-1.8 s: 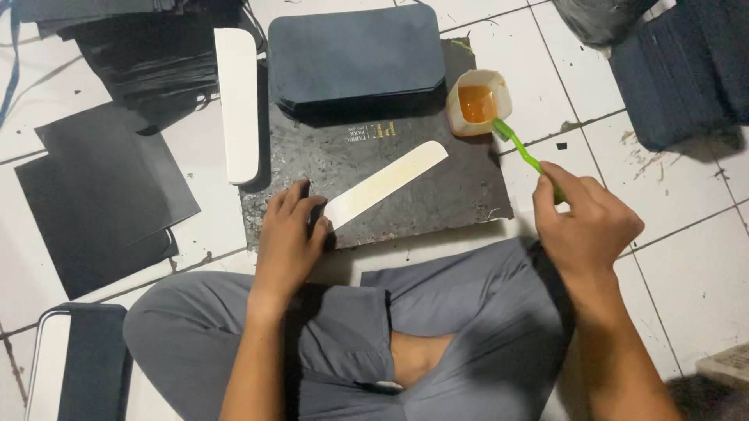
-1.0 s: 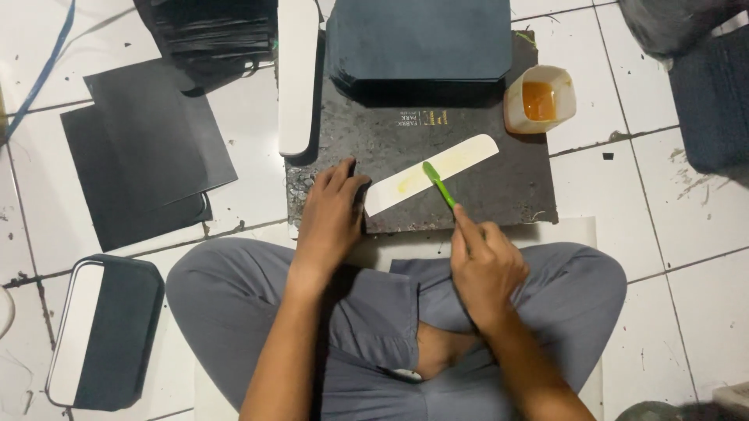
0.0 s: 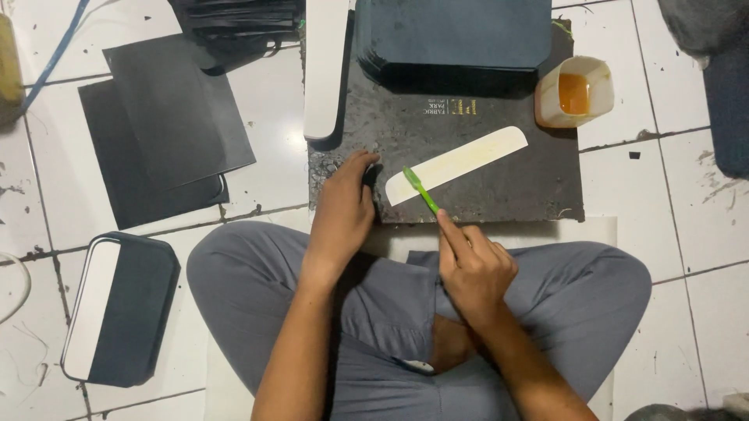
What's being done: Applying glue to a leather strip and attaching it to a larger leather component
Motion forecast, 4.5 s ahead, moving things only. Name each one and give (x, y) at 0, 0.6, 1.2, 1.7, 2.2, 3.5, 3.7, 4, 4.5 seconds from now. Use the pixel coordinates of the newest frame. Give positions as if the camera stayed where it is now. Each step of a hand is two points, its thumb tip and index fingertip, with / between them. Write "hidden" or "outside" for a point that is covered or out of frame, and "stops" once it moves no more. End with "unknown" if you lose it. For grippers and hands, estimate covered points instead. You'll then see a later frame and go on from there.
green toothbrush: (429, 202) (417, 215) (416, 219) (490, 188) (521, 172) (587, 163) (595, 144) (598, 147) (527, 164)
left hand: (363, 190)/(378, 157) (362, 192)/(377, 158) (363, 192)/(376, 159) (389, 201)/(385, 171) (390, 211)/(386, 180) stops
right hand: (451, 227)/(439, 214) (444, 237)/(433, 228) (444, 244)/(432, 234) (509, 216)/(505, 200) (533, 200)/(529, 184) (585, 190)/(596, 171) (592, 164)/(599, 151) (596, 171)/(600, 154) (546, 189)/(540, 179)

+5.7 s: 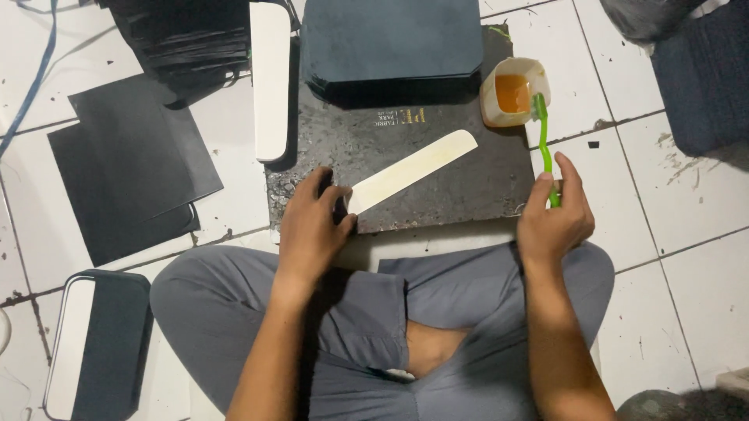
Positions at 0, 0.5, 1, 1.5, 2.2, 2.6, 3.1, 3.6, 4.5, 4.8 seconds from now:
green toothbrush: (545, 152) (535, 147) (537, 137) (530, 144) (540, 151) stops
white leather strip: (411, 171) (412, 170) (413, 169) (411, 170) (415, 173) (418, 172) (427, 170) (429, 174) (358, 118) (303, 77)
left hand: (352, 223)/(347, 194) (352, 220)/(346, 185) (351, 221)/(347, 185) (349, 221)/(346, 187) (332, 218)/(347, 210) (334, 215)/(348, 205) (328, 195)/(337, 189) (333, 190)/(338, 179) (263, 183)/(271, 181) (227, 176)/(242, 169)
right hand: (549, 176)/(556, 154) (533, 173)/(538, 160) (531, 163)/(540, 148) (521, 170)/(545, 152) (478, 171)/(481, 151) (480, 168)/(484, 149) (506, 148)/(504, 145) (515, 151)/(515, 149) (484, 145)/(475, 141) (408, 91)/(408, 66)

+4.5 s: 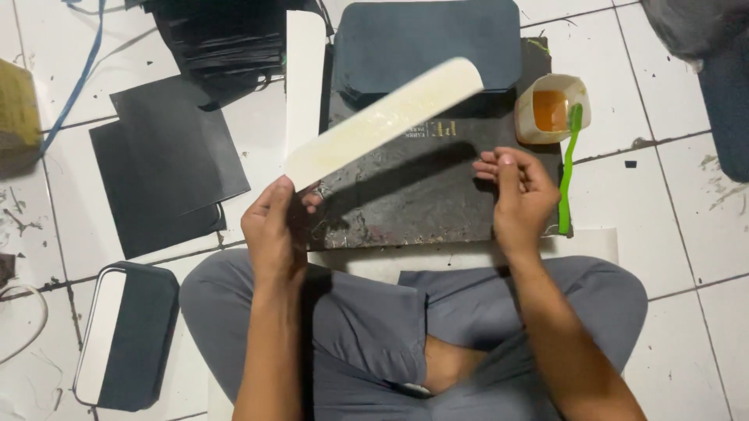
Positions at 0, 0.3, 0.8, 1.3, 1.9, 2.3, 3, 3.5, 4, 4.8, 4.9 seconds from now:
white leather strip: (382, 123) (329, 80) (328, 78) (321, 81) (328, 86) (333, 88) (434, 107) (470, 138) (418, 162) (442, 174) (443, 177)
dark blue leather panel: (428, 46) (428, 46) (428, 43) (434, 181) (438, 183) (438, 183) (445, 184) stops
left hand: (284, 182)/(292, 181) (251, 174)/(266, 167) (249, 173)/(262, 165) (245, 176)/(256, 175) (248, 172)/(258, 176) (248, 173)/(257, 178) (365, 191)/(371, 185) (416, 218)/(414, 209) (422, 228)/(427, 211) (350, 183)/(349, 169) (354, 187)/(349, 177)
right hand: (509, 156)/(500, 150) (434, 97)/(435, 72) (426, 73)/(419, 70) (429, 218)/(429, 214) (420, 220)/(422, 217) (420, 221)/(421, 219) (437, 220)/(438, 214) (426, 224)/(430, 224) (467, 235)/(474, 228) (526, 194)/(531, 194) (524, 193)/(528, 194)

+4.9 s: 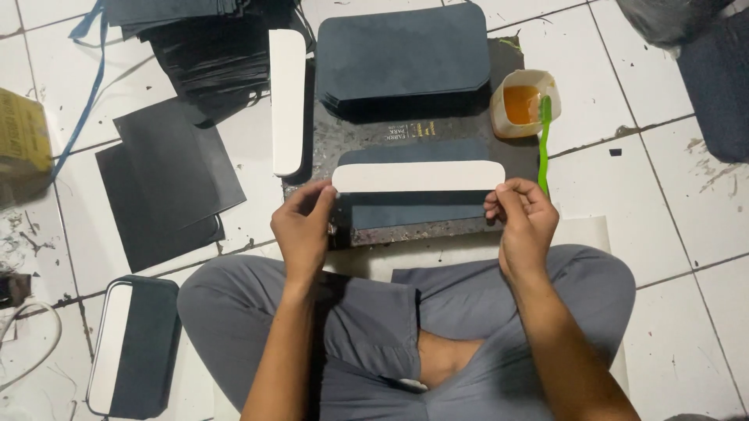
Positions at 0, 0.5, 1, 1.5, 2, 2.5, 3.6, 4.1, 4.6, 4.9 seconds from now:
left hand: (334, 191)/(330, 182) (341, 199)/(335, 192) (337, 188)/(334, 179) (334, 191)/(329, 182) (340, 194)/(335, 186) (338, 197)/(334, 189) (334, 196)/(330, 186) (340, 203)/(339, 194) (335, 204)/(334, 198) (335, 205)/(333, 199)
right hand: (499, 185)/(504, 186) (493, 186)/(503, 183) (490, 180)/(497, 167) (488, 182)/(496, 171) (488, 186)/(493, 174) (486, 192)/(490, 179) (487, 187)/(492, 176) (492, 196)/(496, 186) stops

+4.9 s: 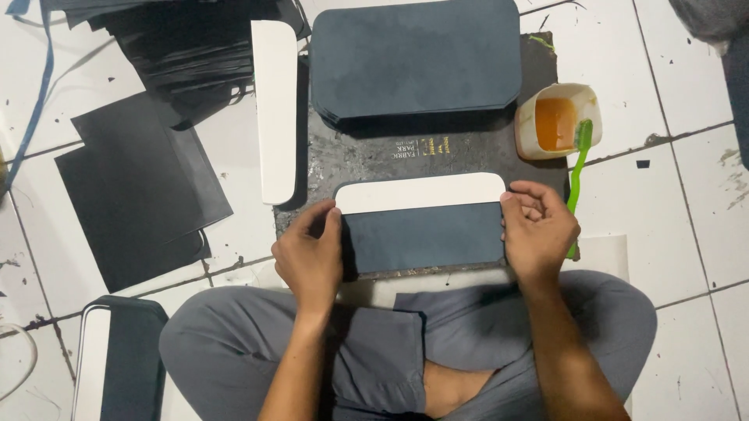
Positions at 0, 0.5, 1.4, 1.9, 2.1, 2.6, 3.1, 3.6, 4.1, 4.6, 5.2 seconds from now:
left hand: (333, 214)/(331, 206) (332, 216)/(330, 208) (335, 215)/(327, 212) (333, 214)/(323, 219) (334, 214)/(325, 220) stops

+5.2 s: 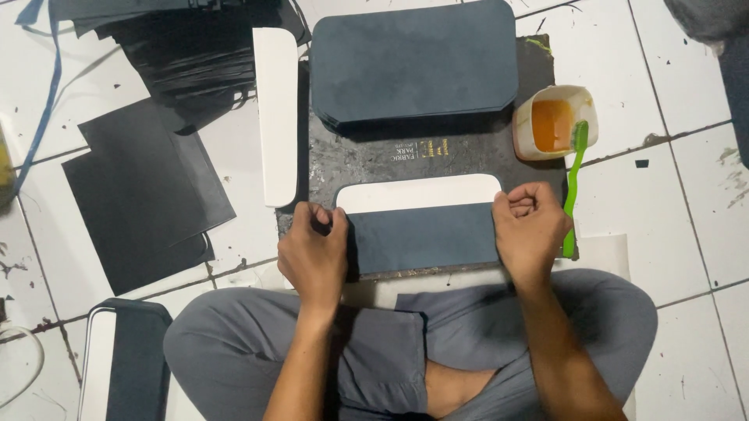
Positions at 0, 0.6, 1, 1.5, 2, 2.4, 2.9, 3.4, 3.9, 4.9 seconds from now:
left hand: (335, 214)/(325, 227) (334, 214)/(324, 226) (335, 214)/(325, 226) (335, 214)/(324, 227) (336, 213)/(326, 227) (334, 214)/(324, 222) (345, 216)/(346, 211) (415, 231)/(400, 185) (413, 232)/(374, 181) (415, 228)/(383, 180)
right hand: (503, 198)/(511, 203) (502, 198)/(510, 202) (501, 197)/(510, 201) (502, 198)/(510, 202) (503, 198)/(510, 203) (502, 195)/(514, 198) (527, 203)/(521, 200) (416, 227)/(411, 186) (441, 214)/(446, 175) (411, 225)/(405, 183)

